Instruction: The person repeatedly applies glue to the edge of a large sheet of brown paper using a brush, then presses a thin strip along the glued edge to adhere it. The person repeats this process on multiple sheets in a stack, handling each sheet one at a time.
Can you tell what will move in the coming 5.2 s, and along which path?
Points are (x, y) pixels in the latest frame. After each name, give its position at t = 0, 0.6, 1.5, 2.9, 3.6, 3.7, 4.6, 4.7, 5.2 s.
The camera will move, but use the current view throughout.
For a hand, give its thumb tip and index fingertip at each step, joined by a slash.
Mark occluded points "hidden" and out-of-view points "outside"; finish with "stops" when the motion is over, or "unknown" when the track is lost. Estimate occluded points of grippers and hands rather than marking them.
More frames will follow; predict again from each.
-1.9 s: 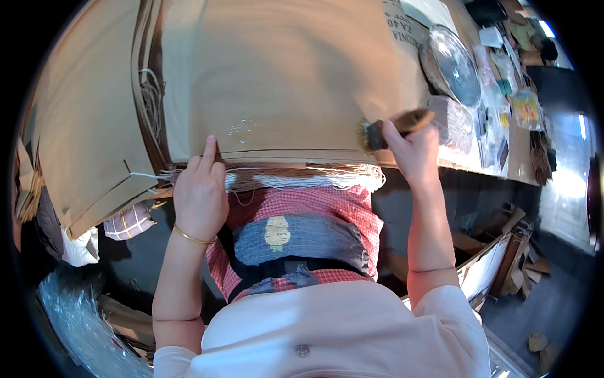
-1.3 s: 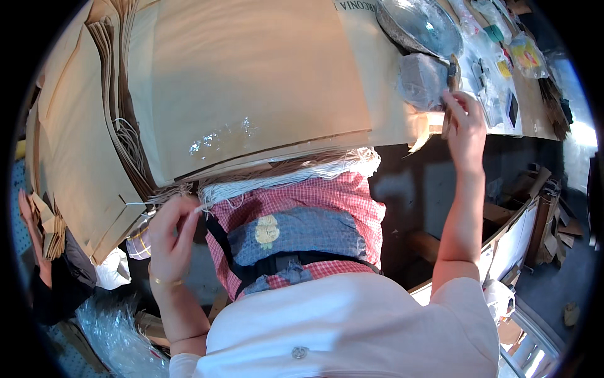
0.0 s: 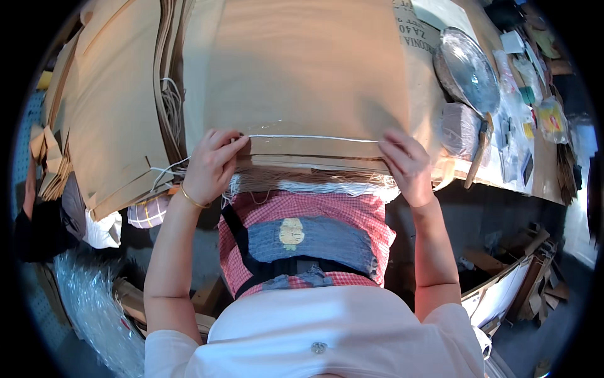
wooden-handled glue brush: (480, 149) (480, 149) (480, 149) (476, 151) (278, 143) (271, 140) (490, 134) (477, 137) (478, 151)
large brown paper bag sheet: (310, 64) (302, 65) (309, 39) (110, 100) stops
left hand: (233, 157)/(245, 138) (225, 131)/(221, 120) (205, 135)/(194, 128) (264, 202)/(267, 198) (234, 197)/(233, 192) (239, 184)/(238, 177) (236, 179)/(233, 180) (235, 184)/(233, 183) (194, 187)/(195, 183)
right hand: (388, 147)/(389, 140) (381, 126)/(389, 105) (426, 153)/(422, 124) (478, 170)/(475, 147) (270, 140)/(272, 141) (265, 135)/(272, 136) (488, 133)/(491, 121) (482, 148)/(481, 133) (407, 192)/(402, 186)

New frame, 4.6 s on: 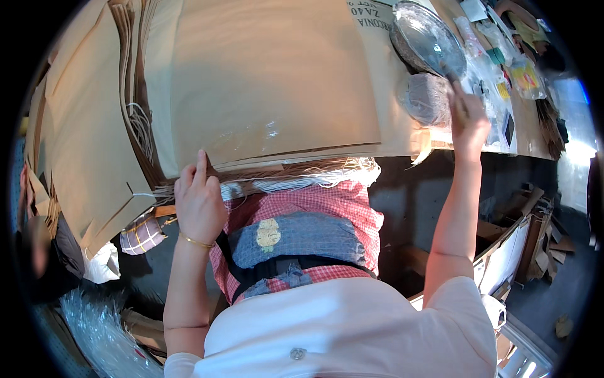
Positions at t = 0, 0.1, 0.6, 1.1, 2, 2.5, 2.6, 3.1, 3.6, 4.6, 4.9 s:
wooden-handled glue brush: (458, 97) (446, 104) (449, 117) (449, 117) (449, 117) (449, 117) (449, 117) (449, 117) (449, 117) (447, 118) (452, 126)
large brown paper bag sheet: (272, 66) (272, 66) (272, 66) (272, 66) (262, 59) (262, 64) (259, 62) (264, 44) (214, 41) (81, 97) (81, 97)
thin white string: hidden hidden (275, 179) (279, 133) (276, 135) (275, 136) (271, 136) hidden hidden hidden hidden
left hand: (212, 187)/(209, 188) (210, 192)/(208, 191) (170, 200)/(169, 195) (189, 149)/(186, 142) (207, 150)/(202, 146) (267, 164)/(250, 115) (264, 174)/(231, 121) (218, 158)/(188, 129) (152, 186)/(154, 193) (188, 191)/(182, 181) (244, 167)/(243, 140)
right hand: (457, 97)/(458, 84) (454, 114)/(450, 99) (380, 170)/(373, 165) (367, 125)/(370, 123) (348, 115)/(353, 118) (278, 150)/(273, 117) (270, 160)/(273, 113) (362, 120)/(367, 100) (346, 121)/(339, 108) (451, 136)/(443, 115) (455, 135)/(454, 119)

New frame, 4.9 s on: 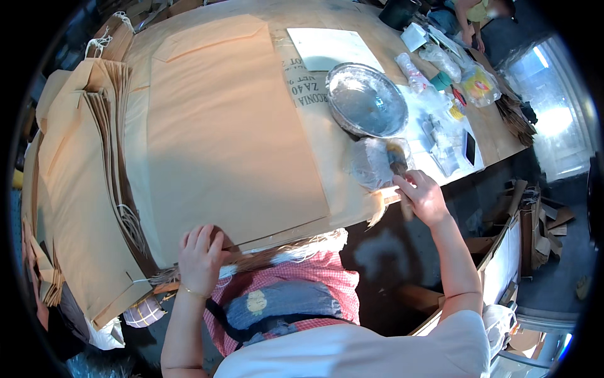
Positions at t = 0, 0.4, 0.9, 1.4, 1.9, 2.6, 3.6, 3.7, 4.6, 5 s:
wooden-handled glue brush: (402, 178) (382, 102) (390, 105) (248, 234) (209, 238) (316, 183) (396, 176) stops
large brown paper bag sheet: (231, 128) (231, 128) (231, 128) (231, 128) (231, 128) (231, 128) (231, 128) (231, 128) (228, 139) (233, 143)
left hand: (224, 255)/(219, 233) (223, 245)/(216, 232) (227, 276)/(230, 268) (196, 288)/(195, 282) (201, 269)/(199, 267) (196, 267)/(193, 271) (170, 242)/(168, 238) (181, 236)/(179, 234) (198, 251)/(194, 234) (186, 230)/(180, 222)
right hand: (406, 185)/(401, 172) (375, 101)/(377, 107) (379, 102)/(387, 114) (247, 241)/(240, 227) (204, 243)/(202, 235) (311, 179)/(321, 182) (330, 194)/(329, 192) (320, 194)/(322, 192) (305, 197)/(306, 195) (301, 183)/(300, 164)

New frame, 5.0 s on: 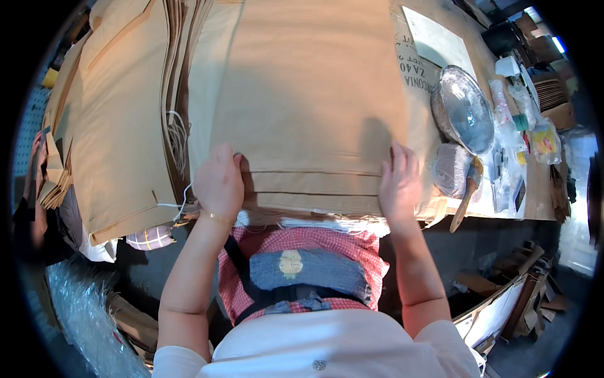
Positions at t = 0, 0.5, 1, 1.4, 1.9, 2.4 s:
large brown paper bag sheet: (313, 90) (311, 87) (310, 85) (311, 74) (270, 59) (133, 115)
left hand: (239, 162)/(236, 151) (261, 187)/(232, 148) (233, 168)/(223, 149) (230, 167)/(217, 144) (171, 217)/(169, 216) (87, 214)/(93, 219)
right hand: (383, 158)/(391, 140) (375, 182)/(395, 150) (341, 162)/(342, 142) (401, 166)/(404, 151) (365, 172)/(361, 162) (183, 177)/(180, 164)

